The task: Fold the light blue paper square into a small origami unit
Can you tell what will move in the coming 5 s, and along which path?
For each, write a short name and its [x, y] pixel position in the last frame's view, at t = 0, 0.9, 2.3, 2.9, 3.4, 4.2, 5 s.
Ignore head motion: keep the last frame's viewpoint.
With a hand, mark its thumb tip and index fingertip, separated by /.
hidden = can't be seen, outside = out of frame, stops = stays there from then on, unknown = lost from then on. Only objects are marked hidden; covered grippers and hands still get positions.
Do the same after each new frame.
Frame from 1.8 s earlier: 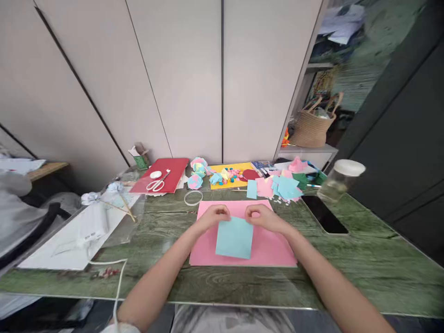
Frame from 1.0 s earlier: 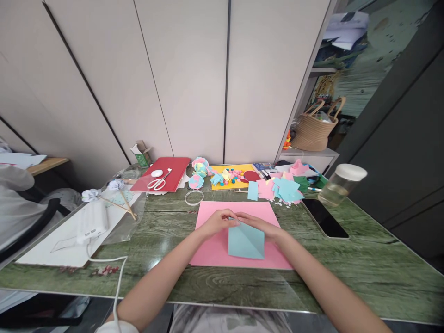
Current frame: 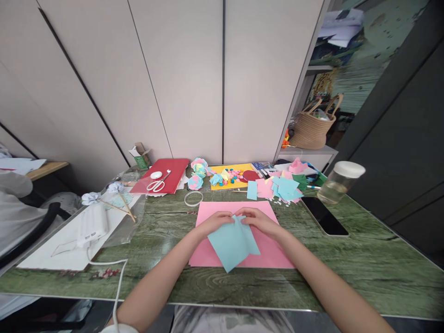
light blue paper sheet: [231, 242] [231, 244] [247, 244] [247, 251] [252, 248] [242, 236] [223, 244]
right hand: [243, 221]/[236, 216] [240, 217]/[236, 215] [242, 221]/[242, 225] [240, 228]/[239, 231] [243, 225]/[243, 229] [241, 216]/[243, 220] [239, 225]/[239, 229]

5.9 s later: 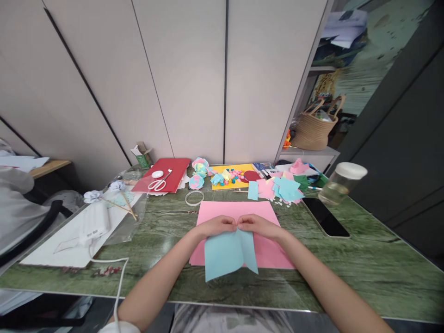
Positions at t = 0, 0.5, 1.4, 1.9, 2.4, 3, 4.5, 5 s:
light blue paper sheet: [227, 253] [229, 255] [231, 251] [231, 247] [227, 235] [235, 231] [234, 223] [235, 224]
left hand: [237, 230]/[234, 233] [237, 229]/[236, 231] [236, 224]/[235, 227] [237, 222]/[237, 226] [227, 220]/[229, 218] [227, 223]/[234, 216] stops
right hand: [240, 227]/[241, 231] [240, 226]/[241, 229] [241, 221]/[241, 225] [242, 217]/[241, 223] [246, 217]/[244, 217] [246, 213]/[243, 212] stops

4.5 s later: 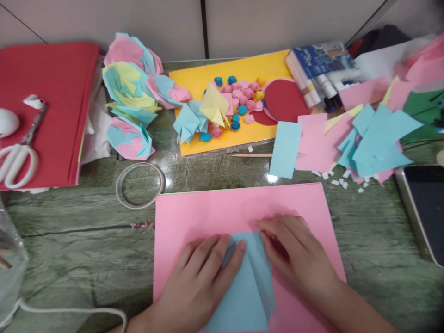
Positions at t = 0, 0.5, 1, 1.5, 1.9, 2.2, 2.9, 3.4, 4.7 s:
light blue paper sheet: [237, 289] [240, 289] [241, 288] [241, 288] [242, 288] [243, 286] [225, 259] stops
left hand: [220, 267]/[241, 249] [218, 264]/[241, 244] [217, 263]/[242, 245] [218, 263]/[242, 245] [217, 262]/[243, 244] [223, 276]/[241, 255] [242, 297]/[252, 253] [247, 302]/[252, 252] unknown
right hand: [268, 235]/[257, 228] [269, 236]/[258, 229] [268, 236]/[258, 229] [269, 235]/[257, 228] [269, 235]/[258, 230] [272, 233]/[261, 224] [274, 229]/[265, 215] [274, 228]/[265, 214] [274, 229]/[267, 210]

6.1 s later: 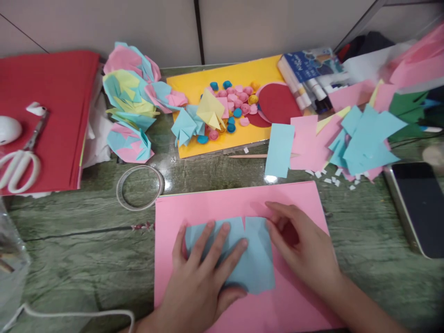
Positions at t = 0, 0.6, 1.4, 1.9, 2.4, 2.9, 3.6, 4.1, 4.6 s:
light blue paper sheet: [223, 256] [222, 256] [221, 255] [226, 257] [222, 253] [221, 249] [221, 244] stops
narrow light blue paper strip: [260, 253] [260, 255] [262, 252] [266, 255] [264, 251] [266, 247] [265, 242] [267, 246] [264, 239]
left hand: [244, 290]/[247, 246] [246, 292]/[248, 245] [250, 307]/[252, 252] [250, 325]/[256, 268] [247, 316]/[256, 266] [250, 319]/[256, 264] [245, 315]/[253, 257] [244, 311]/[244, 248] [243, 305]/[240, 245]

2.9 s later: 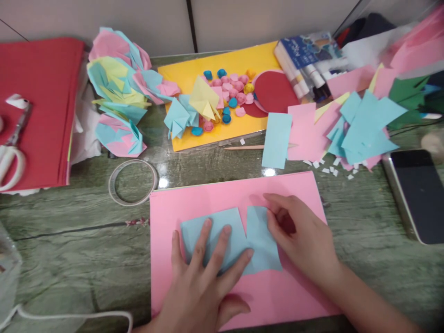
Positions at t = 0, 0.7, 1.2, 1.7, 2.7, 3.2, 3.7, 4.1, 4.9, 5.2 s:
light blue paper sheet: [218, 242] [217, 237] [217, 236] [217, 236] [216, 238] [216, 238] [216, 237] [216, 238] [209, 228] [208, 228]
narrow light blue paper strip: [263, 239] [262, 234] [264, 237] [261, 230] [257, 237] [258, 236] [260, 235] [262, 235] [250, 216] [249, 216]
left hand: [248, 310]/[253, 255] [242, 305]/[250, 249] [242, 302]/[241, 241] [241, 296]/[237, 237] [243, 302]/[243, 241] [246, 304]/[251, 247] [246, 300]/[250, 244] [248, 299]/[250, 243] unknown
right hand: [272, 214]/[264, 199] [276, 211]/[268, 197] [274, 211]/[266, 194] [266, 222]/[266, 190] [272, 229]/[261, 226] [274, 230]/[260, 229] [277, 231]/[263, 228] [278, 231]/[264, 228] [276, 222]/[265, 212] [257, 226]/[257, 194]

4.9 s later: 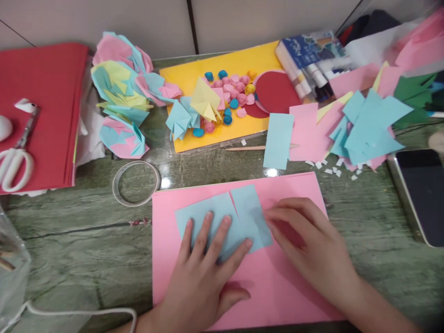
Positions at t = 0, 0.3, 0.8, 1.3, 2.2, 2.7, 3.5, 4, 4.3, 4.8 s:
right hand: [278, 223]/[266, 213] [259, 227]/[258, 195] [261, 232]/[252, 206] [267, 223]/[259, 195] [261, 230]/[253, 205] [267, 227]/[253, 207] [268, 227]/[254, 207] stops

